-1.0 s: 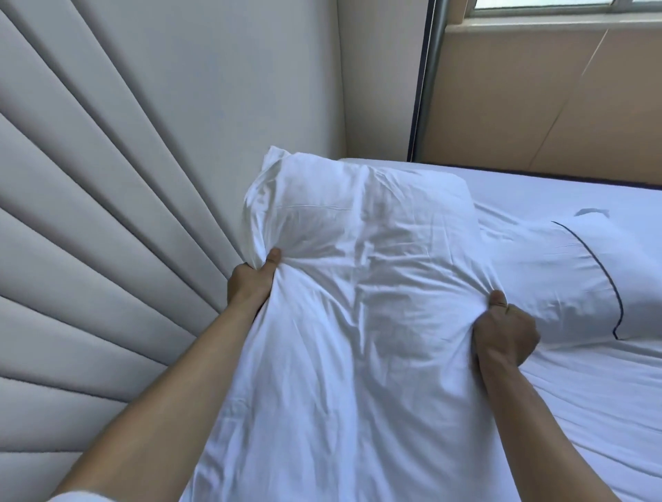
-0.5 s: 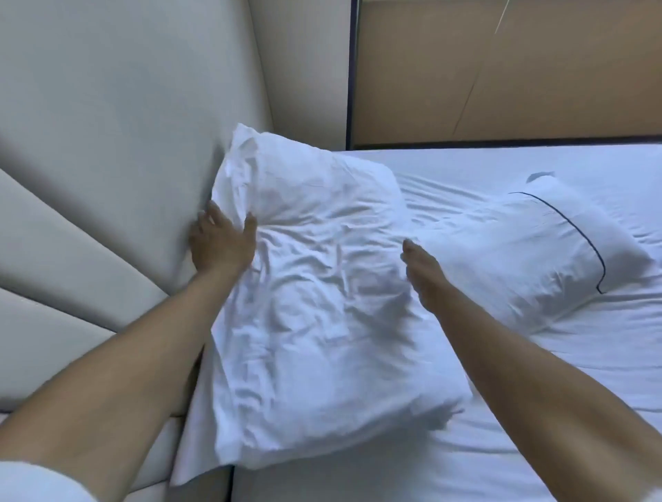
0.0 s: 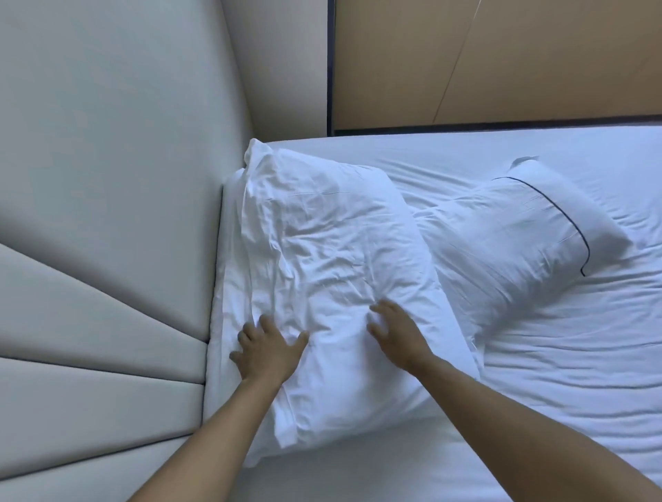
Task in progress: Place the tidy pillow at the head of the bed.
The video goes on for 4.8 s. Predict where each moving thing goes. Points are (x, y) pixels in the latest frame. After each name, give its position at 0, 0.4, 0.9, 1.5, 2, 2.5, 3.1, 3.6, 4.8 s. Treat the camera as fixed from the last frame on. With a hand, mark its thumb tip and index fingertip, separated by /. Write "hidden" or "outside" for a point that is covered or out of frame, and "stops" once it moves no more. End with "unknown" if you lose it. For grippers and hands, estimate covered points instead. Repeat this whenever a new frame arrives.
plain white pillow: (336, 285) (345, 279) (327, 272) (318, 274) (326, 285) stops
white pillow with dark piping: (512, 246) (512, 246) (512, 246) (512, 246) (512, 246) (512, 246) (512, 246) (480, 241) (498, 349)
left hand: (308, 331)/(261, 316) (319, 310)/(297, 322) (260, 328)/(236, 321) (314, 369)/(300, 338) (332, 297)/(314, 264) (310, 229)/(290, 202) (377, 250)/(348, 229) (477, 308)/(448, 293) (565, 321)/(529, 319)
right hand: (369, 323)/(372, 304) (357, 341)/(375, 305) (332, 353)/(335, 319) (376, 352)/(384, 321) (367, 311)/(371, 280) (328, 243)/(335, 219) (397, 264)/(409, 244) (478, 303)/(470, 325) outside/(652, 399)

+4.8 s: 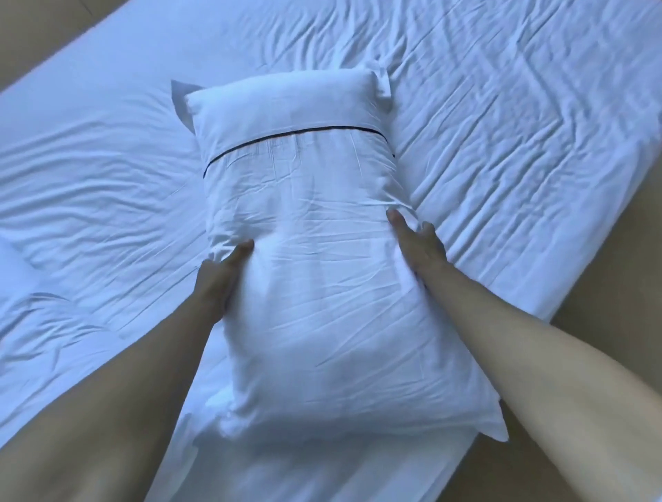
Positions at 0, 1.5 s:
white pillow with dark piping: (326, 254) outside
left hand: (252, 236)/(243, 252) outside
right hand: (392, 213)/(413, 230) outside

